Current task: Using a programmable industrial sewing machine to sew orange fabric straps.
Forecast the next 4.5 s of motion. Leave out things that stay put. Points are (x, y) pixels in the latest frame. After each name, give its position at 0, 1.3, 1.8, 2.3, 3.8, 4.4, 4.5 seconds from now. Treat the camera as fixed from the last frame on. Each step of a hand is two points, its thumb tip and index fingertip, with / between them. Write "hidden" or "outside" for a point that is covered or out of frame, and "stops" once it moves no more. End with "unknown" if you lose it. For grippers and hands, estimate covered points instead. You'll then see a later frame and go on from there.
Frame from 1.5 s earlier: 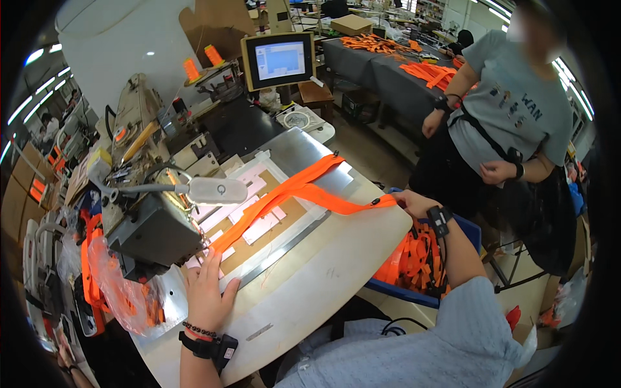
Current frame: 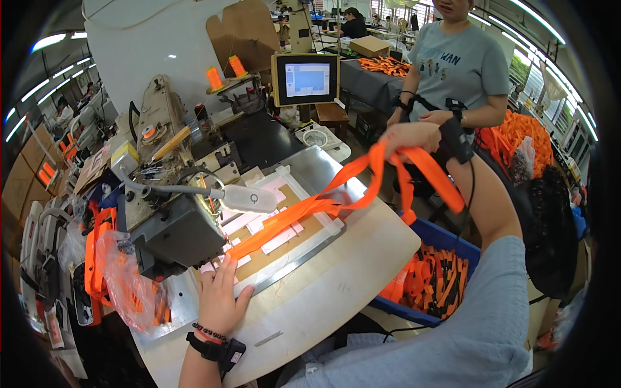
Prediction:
long orange fabric strap with black buckle: (354, 175) (298, 214) stops
left hand: (251, 291)/(233, 263) (257, 282)/(238, 260) (264, 263)/(244, 244) (257, 279)/(241, 252) outside (181, 372)/(179, 366) (180, 371)/(178, 365)
right hand: (384, 158)/(385, 161) (326, 225)/(317, 206) (270, 236)/(265, 230) (267, 245)/(261, 241) (269, 265)/(260, 260) (278, 268)/(270, 267) (278, 268)/(270, 267)

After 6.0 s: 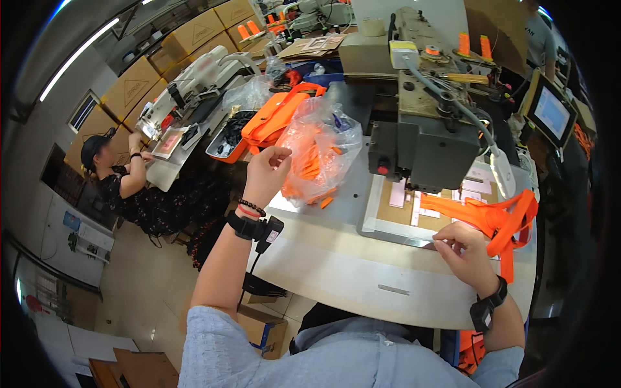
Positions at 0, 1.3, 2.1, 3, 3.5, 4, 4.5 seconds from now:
looped orange fabric strap: hidden hidden hidden hidden (487, 347) (482, 343) (474, 344)
left hand: (290, 161)/(288, 157) (401, 248)/(407, 231) (383, 296)/(383, 293) (367, 293)/(374, 288) (379, 276)/(377, 273) (379, 276)/(374, 273) (377, 275)/(372, 274)
right hand: (440, 245)/(438, 241) (420, 261)/(420, 255) (435, 245)/(436, 237) (512, 321)/(516, 308) (464, 352)/(465, 356) (467, 347)/(464, 351) (453, 349)/(453, 352)

